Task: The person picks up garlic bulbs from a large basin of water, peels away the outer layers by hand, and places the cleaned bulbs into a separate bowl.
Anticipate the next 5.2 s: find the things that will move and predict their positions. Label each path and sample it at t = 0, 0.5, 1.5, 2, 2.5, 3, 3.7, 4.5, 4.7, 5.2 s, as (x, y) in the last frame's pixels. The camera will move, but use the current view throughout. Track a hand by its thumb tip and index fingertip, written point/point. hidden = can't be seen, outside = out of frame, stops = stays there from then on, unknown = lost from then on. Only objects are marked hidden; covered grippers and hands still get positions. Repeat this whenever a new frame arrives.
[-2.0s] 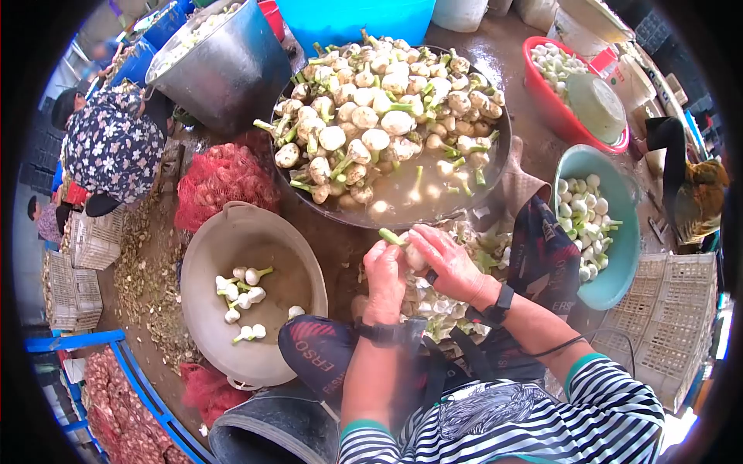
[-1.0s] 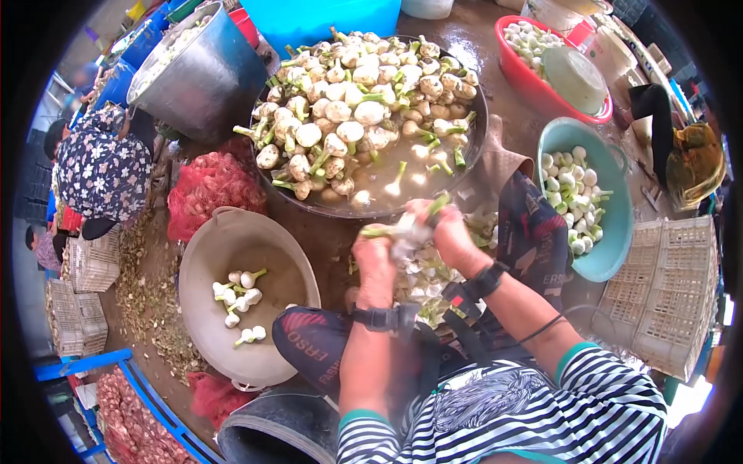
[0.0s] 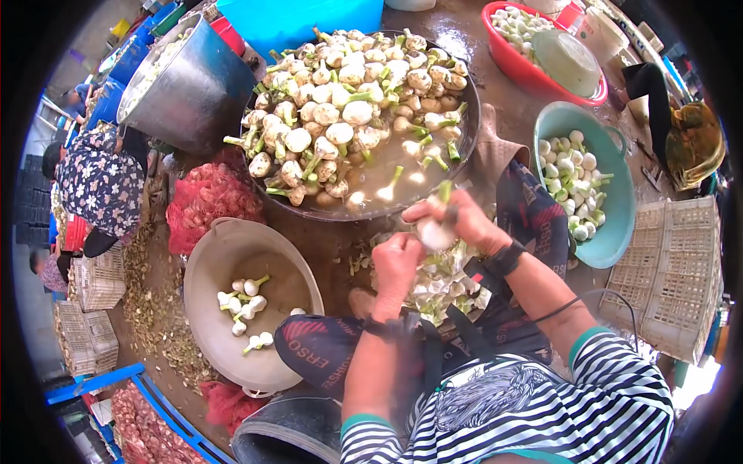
garlic bulb with green stem: (435, 231) (434, 203) hidden hidden hidden hidden hidden hidden hidden hidden
garlic bulb with green stem: hidden hidden hidden (411, 156) (396, 224) (403, 236) (442, 200) (453, 203) (460, 198) (430, 216)
left hand: (412, 237)/(414, 249) (423, 234)/(398, 207) (400, 223)/(398, 214) (398, 216)/(398, 209) (384, 226)/(374, 211) (374, 235)/(369, 229) (408, 242)/(407, 225) (403, 244)/(404, 250) (419, 252)/(425, 248) (419, 229)/(416, 218)
right hand: (429, 207)/(417, 212) (452, 173)/(423, 175) (378, 118)/(353, 108) (410, 159)/(400, 147) (403, 245)/(396, 198) (406, 222)/(394, 213) (449, 168)/(427, 177) (468, 165)/(429, 180) (476, 161)/(441, 165) (429, 201)/(419, 201)

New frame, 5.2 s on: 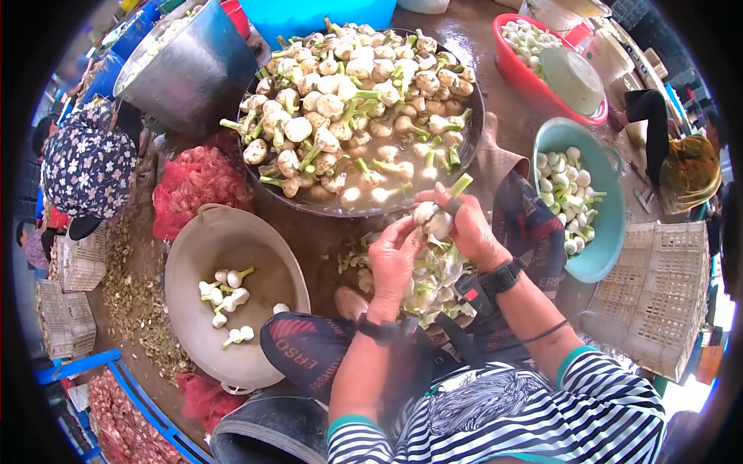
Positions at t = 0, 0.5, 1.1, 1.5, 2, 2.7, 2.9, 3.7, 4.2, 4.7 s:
garlic bulb with green stem: (433, 218) (425, 230) (461, 204) (542, 137) hidden hidden hidden hidden hidden hidden
garlic bulb with green stem: hidden hidden hidden hidden hidden (396, 245) (415, 242) (436, 229) (431, 228) (432, 254)
left hand: (420, 231)/(417, 219) (408, 234)/(415, 241) (409, 244)/(411, 234) (414, 249)/(421, 232) (403, 233)/(405, 232) (395, 240)/(393, 226) (409, 238)/(408, 234) (425, 238)/(427, 227) (420, 237)/(414, 224) (427, 249)/(424, 247)
right hand: (435, 203)/(422, 202) (426, 203)/(414, 207) (483, 181)/(456, 180) (535, 143)/(539, 129) (401, 186)/(398, 174) (408, 252)/(402, 229) (422, 254)/(417, 224) (441, 226)/(423, 223) (436, 212)/(429, 207) (437, 229)/(429, 232)

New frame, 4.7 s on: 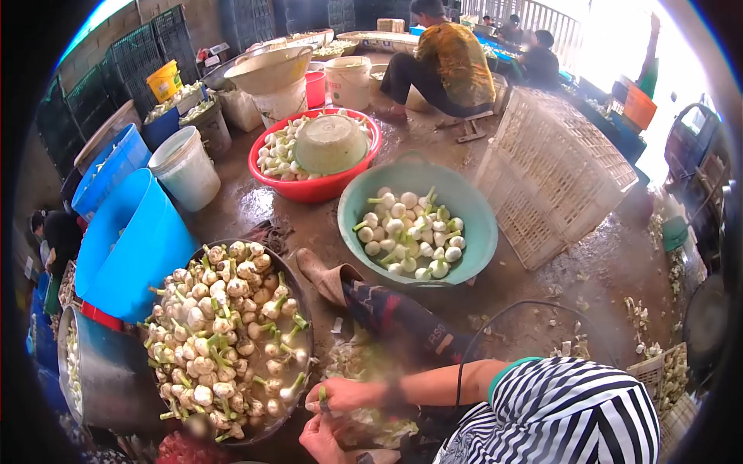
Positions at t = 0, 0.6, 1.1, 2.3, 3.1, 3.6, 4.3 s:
garlic bulb with green stem: (330, 415) (330, 417) (315, 371) (313, 388) hidden hidden hidden
garlic bulb with green stem: hidden hidden hidden hidden hidden (265, 392) (287, 426)
left hand: (324, 415)/(327, 411) (339, 413)/(341, 414) (340, 414)/(346, 420) (312, 417)/(318, 419) (311, 410)/(308, 401) (291, 410)/(288, 403) (284, 434)/(273, 427)
right hand: (309, 407)/(314, 406) (316, 417)/(330, 408) (303, 335)/(288, 368) (302, 356)/(290, 376) (283, 350)/(270, 340) (267, 392)/(267, 385) (305, 438)/(267, 418)

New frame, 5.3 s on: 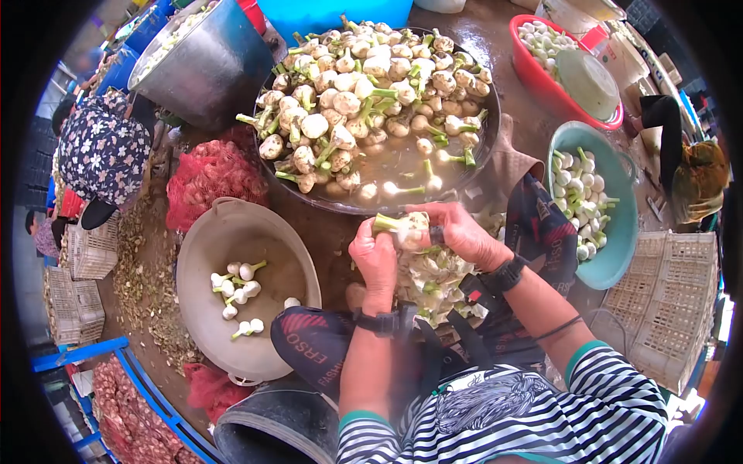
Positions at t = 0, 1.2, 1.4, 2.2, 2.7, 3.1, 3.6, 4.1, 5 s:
garlic bulb with green stem: (412, 231) (430, 234) (433, 235) (435, 259) (478, 206) (457, 227) (447, 240) (483, 208) hidden
left hand: (383, 234)/(388, 218) (426, 231)/(417, 214) (424, 233)/(423, 223) (434, 247)/(431, 260) (411, 234)/(416, 254) (443, 237)/(439, 239) (434, 243)/(434, 248) (435, 263)/(431, 264) (417, 224)/(417, 218)
right hand: (417, 231)/(405, 211) (440, 237)/(419, 220) (442, 241)/(421, 221) (435, 263)/(425, 229) (492, 191)/(474, 186) (467, 216)/(449, 206) (446, 226)/(434, 223) (508, 187)/(485, 180) (423, 195)/(424, 182)

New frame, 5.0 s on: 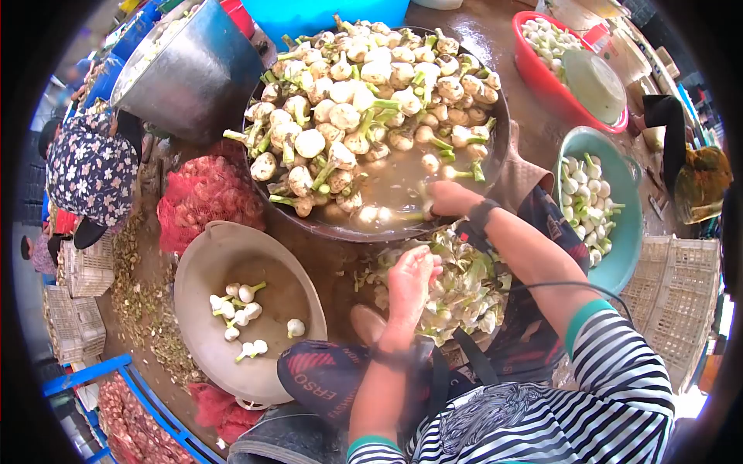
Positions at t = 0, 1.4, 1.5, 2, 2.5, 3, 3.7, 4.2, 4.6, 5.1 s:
garlic bulb with green stem: (428, 206) (425, 251) (433, 254) (425, 248) (421, 248) (426, 246) (392, 248) (355, 250) (267, 286) (267, 287)
left hand: (427, 256)/(427, 247) (403, 282)/(399, 270) (390, 279)/(384, 267) (446, 282)/(442, 258) (441, 276)/(426, 257) (414, 270)/(421, 254) (401, 291)/(422, 257) (340, 277)/(369, 260) (311, 274)/(333, 253) (383, 258)/(372, 244)
right hand: (430, 215)/(430, 201) (455, 281)/(434, 261) (486, 279)/(451, 259) (465, 287)/(457, 260) (458, 282)/(455, 275) (460, 257)/(455, 258) (496, 223)/(487, 225) (427, 223)/(410, 212) (403, 198)/(391, 189) (414, 281)/(400, 237)

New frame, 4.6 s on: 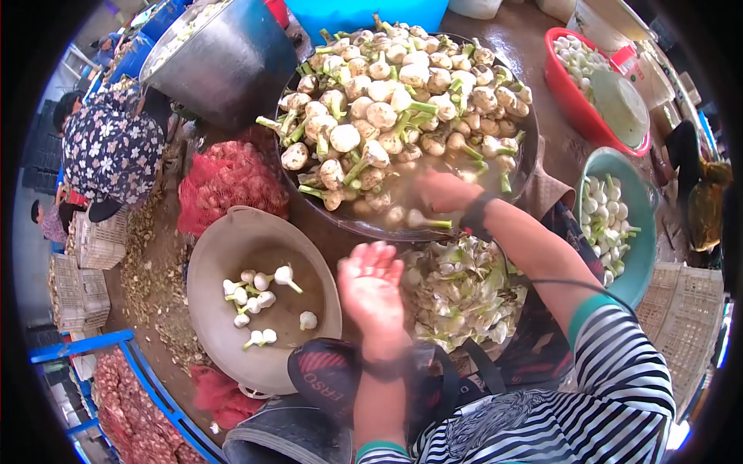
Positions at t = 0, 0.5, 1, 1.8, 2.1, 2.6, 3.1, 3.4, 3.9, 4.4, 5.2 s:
garlic bulb with green stem: hidden (433, 255) (434, 271) (487, 246) (473, 273) (508, 250) (443, 270) (421, 261) (407, 250) (449, 268) hidden
left hand: (339, 266)/(363, 248) (412, 257)/(401, 242) (412, 274)/(402, 262) (443, 281)/(442, 270) (465, 278)/(461, 277) (438, 278)/(433, 288) (450, 272)/(437, 245) (397, 258)/(413, 242) (381, 246)/(407, 232) (387, 250)/(398, 243) (418, 244)/(417, 237)
right hand: (432, 201)/(421, 191) (441, 282)/(433, 237) (439, 293)/(436, 259) (503, 234)/(486, 224) (476, 275)/(467, 258) (538, 226)/(503, 223) (492, 243)/(471, 241) (440, 197)/(433, 190) (443, 205)/(429, 195) (460, 279)/(447, 249) (423, 251)/(409, 225)

